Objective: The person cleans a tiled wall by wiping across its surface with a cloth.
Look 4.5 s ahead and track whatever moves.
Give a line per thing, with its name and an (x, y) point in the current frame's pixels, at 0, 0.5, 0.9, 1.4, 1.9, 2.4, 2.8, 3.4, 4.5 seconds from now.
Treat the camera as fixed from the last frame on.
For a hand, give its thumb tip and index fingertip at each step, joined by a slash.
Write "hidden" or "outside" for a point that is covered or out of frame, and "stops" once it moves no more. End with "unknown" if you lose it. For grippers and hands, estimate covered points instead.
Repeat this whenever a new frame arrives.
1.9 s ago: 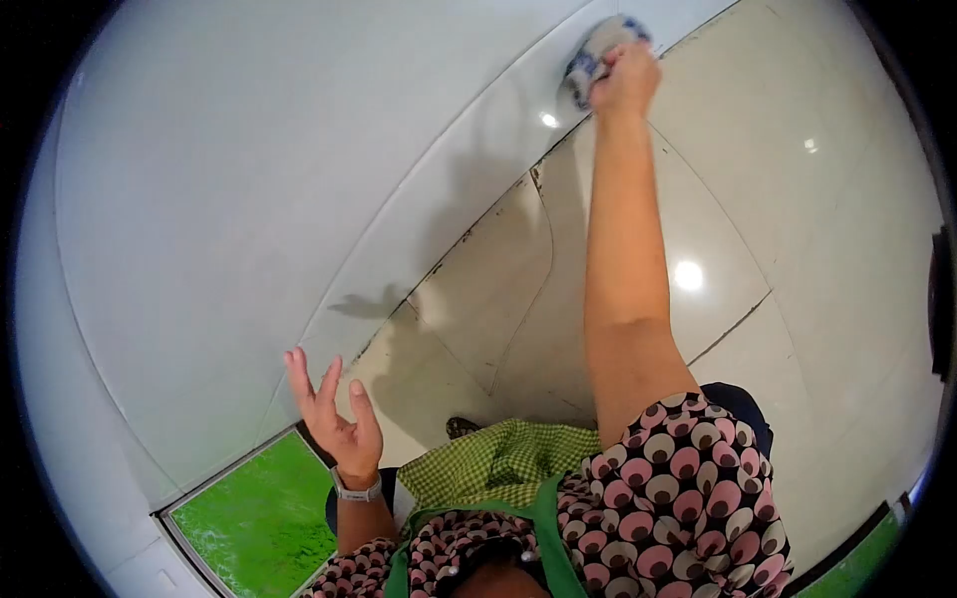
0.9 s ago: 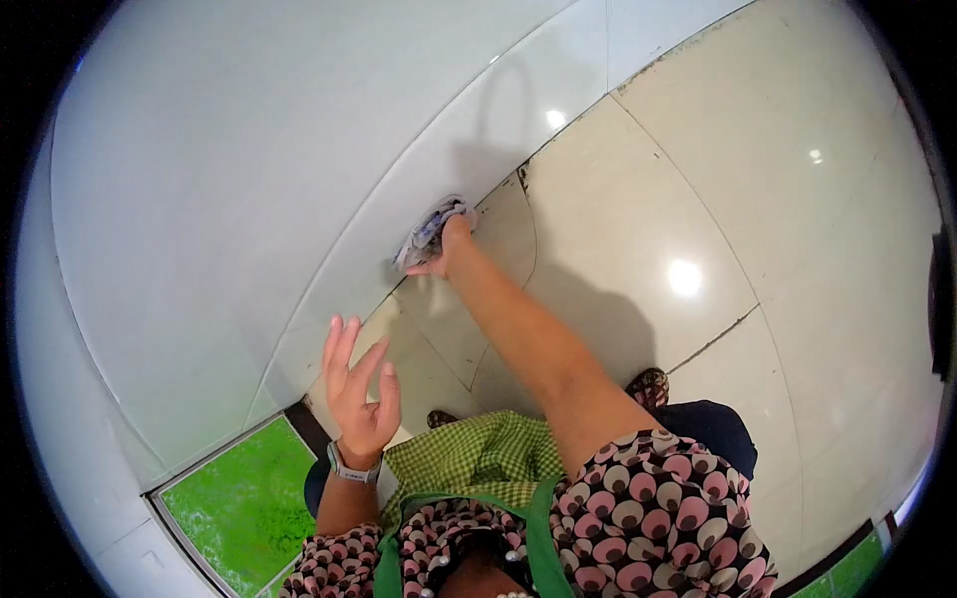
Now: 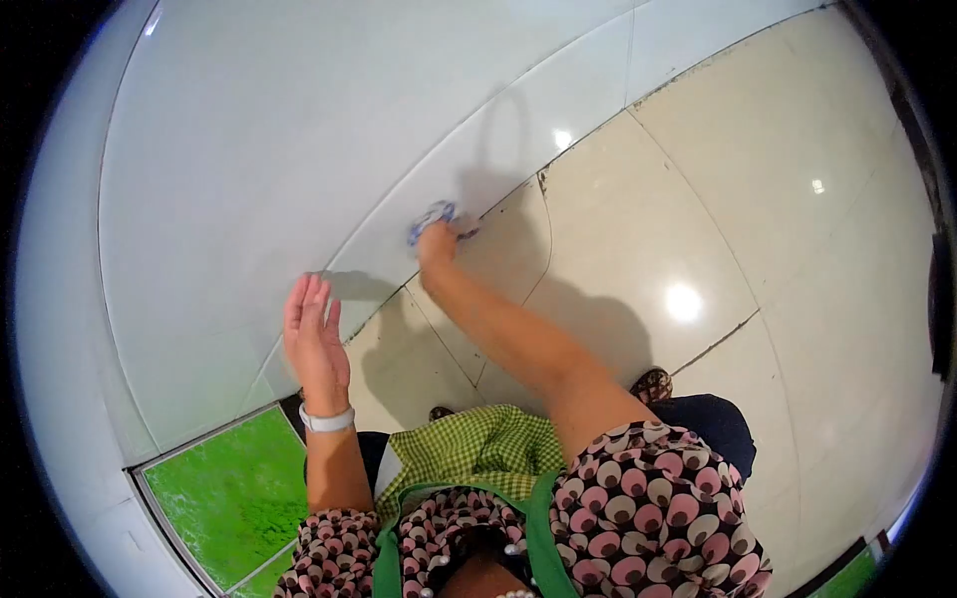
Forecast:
blue and grey cleaning cloth: (435, 224) (588, 137) (446, 241) (507, 160) (590, 86) (619, 153) (504, 202) (650, 150) (646, 104)
left hand: (313, 294)/(303, 273) (305, 308)/(313, 302) (350, 284)/(359, 276) (328, 303)/(338, 299) (289, 307)/(250, 270) (273, 289)/(276, 253) (293, 354)/(281, 321) (298, 381)/(284, 354) (360, 383)/(323, 362)
right hand: (439, 213)/(445, 214) (582, 130)/(580, 126) (451, 229)/(459, 217) (494, 148)/(519, 135) (544, 97)/(584, 80) (619, 148)/(633, 143) (464, 232)/(471, 204) (660, 132)/(666, 126) (641, 66)/(659, 59)

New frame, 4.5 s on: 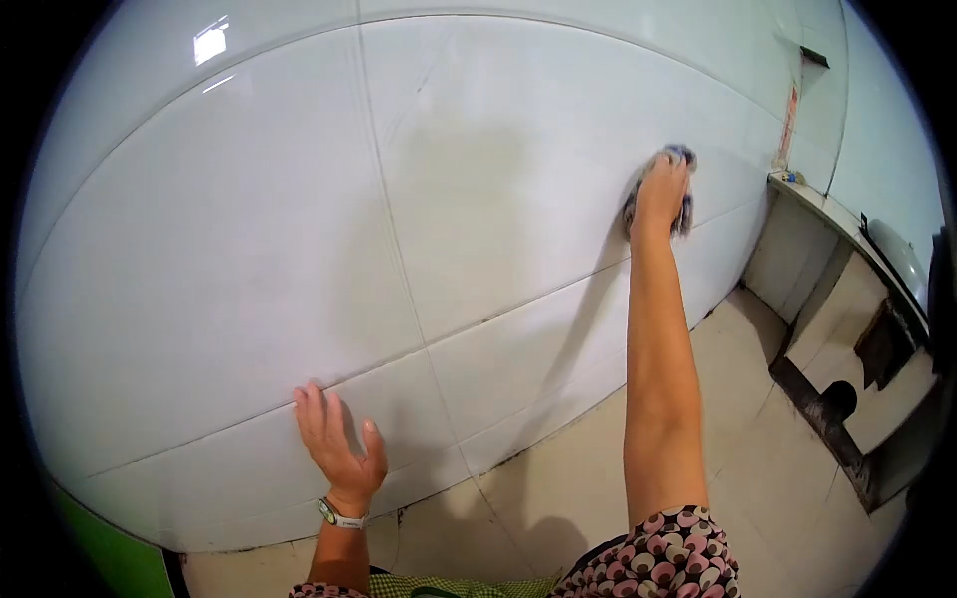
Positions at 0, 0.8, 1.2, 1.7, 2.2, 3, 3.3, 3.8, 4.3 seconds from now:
blue and grey cleaning cloth: (664, 185) (676, 52) (743, 322) (393, 385) (652, 274) (626, 268) (492, 299) (623, 307) (539, 347)
left hand: (365, 420)/(332, 389) (381, 449)/(366, 427) (392, 494)/(384, 469) (369, 411)/(309, 381) unknown
right hand: (660, 147)/(677, 142) (623, 68)/(631, 46) (740, 287)/(756, 285) (384, 400)/(373, 371) (640, 255)/(663, 243) (618, 252)/(630, 237) (417, 353)/(421, 317) (602, 308)/(625, 291) (472, 367)/(500, 343)

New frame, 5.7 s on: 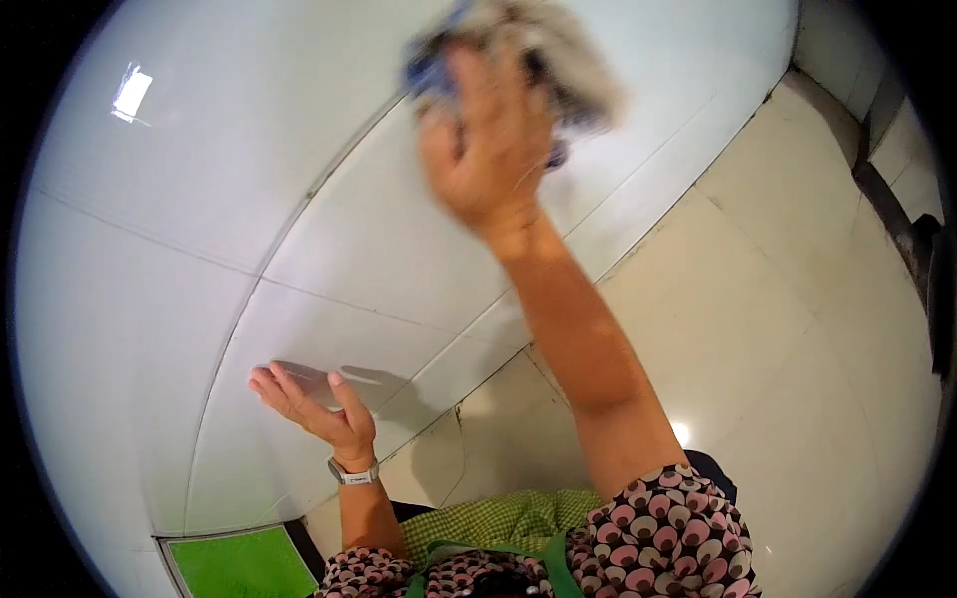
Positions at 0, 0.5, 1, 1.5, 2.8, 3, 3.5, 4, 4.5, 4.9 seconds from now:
blue and grey cleaning cloth: (516, 72) (599, 257) (462, 318) (426, 341) (412, 221) (298, 259) (480, 341) (316, 262) (572, 248) (688, 191)
left hand: (334, 379)/(276, 367) (385, 401)/(347, 379) (417, 328)/(393, 298) (380, 355)/(397, 348) (401, 390)/(404, 369) (420, 422)/(423, 403) (430, 435)/(432, 417) (427, 434)/(429, 419) (465, 399)/(476, 386) (493, 384)/(504, 366)
right hand: (442, 132)/(453, 72) (586, 239)/(607, 233) (445, 346)/(445, 314) (427, 313)/(415, 317) (401, 226)/(411, 199) (293, 279)/(271, 250) (465, 357)/(456, 355) (279, 319)/(265, 303) (549, 268)/(551, 250) (694, 176)/(707, 179)

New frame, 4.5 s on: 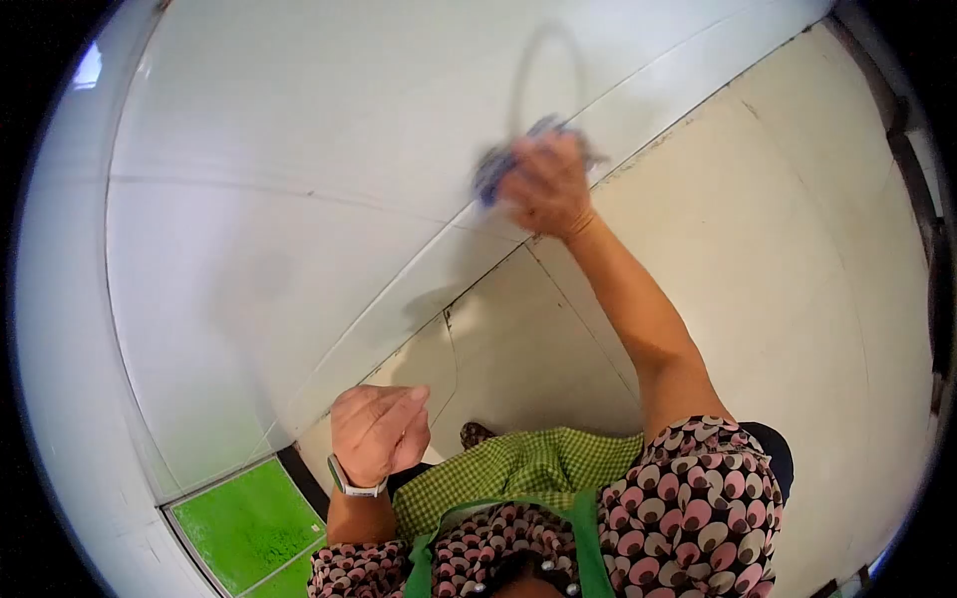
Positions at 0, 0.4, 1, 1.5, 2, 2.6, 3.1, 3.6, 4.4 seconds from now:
blue and grey cleaning cloth: (531, 160) (675, 83) (550, 192) (546, 171) (614, 142) (458, 265) (623, 160) (493, 272) (527, 242)
left hand: (413, 402)/(422, 390) (446, 376)/(454, 357) (377, 303)/(361, 276) (367, 315)/(353, 285) (362, 340)/(351, 312) (379, 320)/(369, 294) (364, 350)/(356, 322) (367, 337)/(359, 311) (353, 353)/(346, 321)
right hand: (502, 190)/(502, 167) (684, 65)/(697, 71) (565, 170)/(578, 167) (541, 169)/(576, 159) (606, 140)/(629, 127) (442, 263)/(475, 249) (619, 150)/(640, 140) (515, 225)/(511, 233) (539, 208)/(534, 215)

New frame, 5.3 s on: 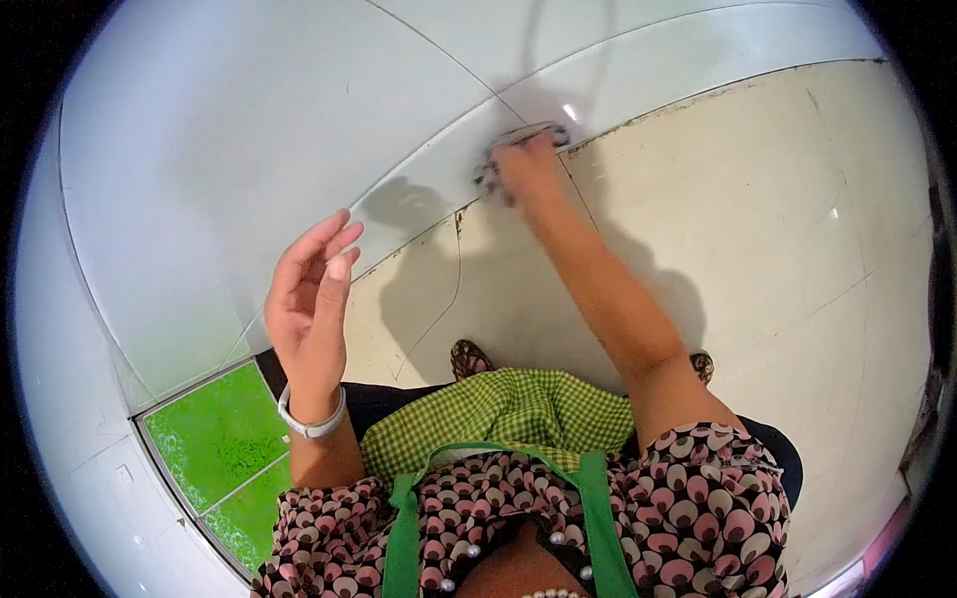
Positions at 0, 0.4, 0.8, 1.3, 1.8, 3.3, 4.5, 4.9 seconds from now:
blue and grey cleaning cloth: (516, 155) (424, 220) (537, 194) (529, 284) (523, 232) (583, 39) (383, 288) (504, 360)
left hand: (337, 254)/(334, 214) (369, 224)/(366, 191) (299, 240)/(297, 205) (211, 279)/(209, 253) (216, 297)/(214, 266) (411, 189)/(409, 148) (216, 328)/(238, 305) (417, 337)/(459, 335)
right hand: (498, 149)/(506, 142) (431, 196)/(435, 188) (551, 195)/(545, 178) (513, 246)/(508, 256) (516, 206)/(513, 222) (681, 50)/outside (439, 243)/(377, 242) (561, 331)/(518, 296)

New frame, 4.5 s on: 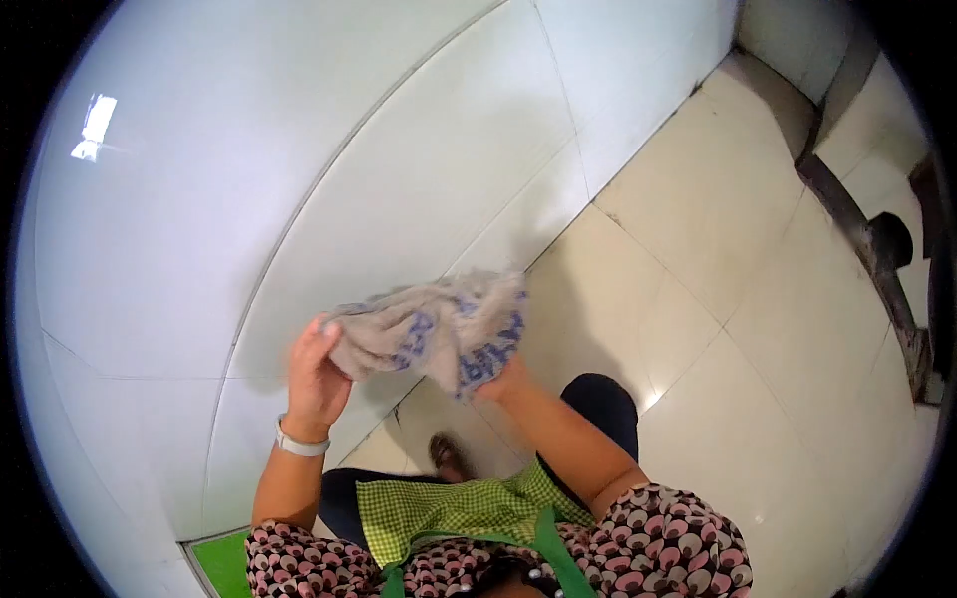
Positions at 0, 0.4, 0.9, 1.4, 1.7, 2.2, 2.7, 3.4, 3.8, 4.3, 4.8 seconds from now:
blue and grey cleaning cloth: (434, 329) (513, 375) (562, 285) (457, 391) (484, 376) (436, 346) (488, 225) (717, 49) outside hidden (779, 11)
left hand: (331, 316)/(349, 308) (456, 359)/(482, 361) (535, 313)/(550, 286) (414, 414)/(422, 398) (390, 396)/(402, 383) (342, 443)/(325, 388) (447, 505)/(447, 469) (474, 522)/(469, 482) (334, 497)/(265, 477) (372, 493)/(315, 463) (367, 506)/(319, 472)
right hand: (471, 301)/(433, 299) (548, 343)/(520, 328) (581, 261)/(555, 245) (492, 362)/(482, 341) (512, 353)/(495, 324) (460, 346)/(464, 288) (439, 227)/(466, 145) (674, 57)/(701, 28) unknown

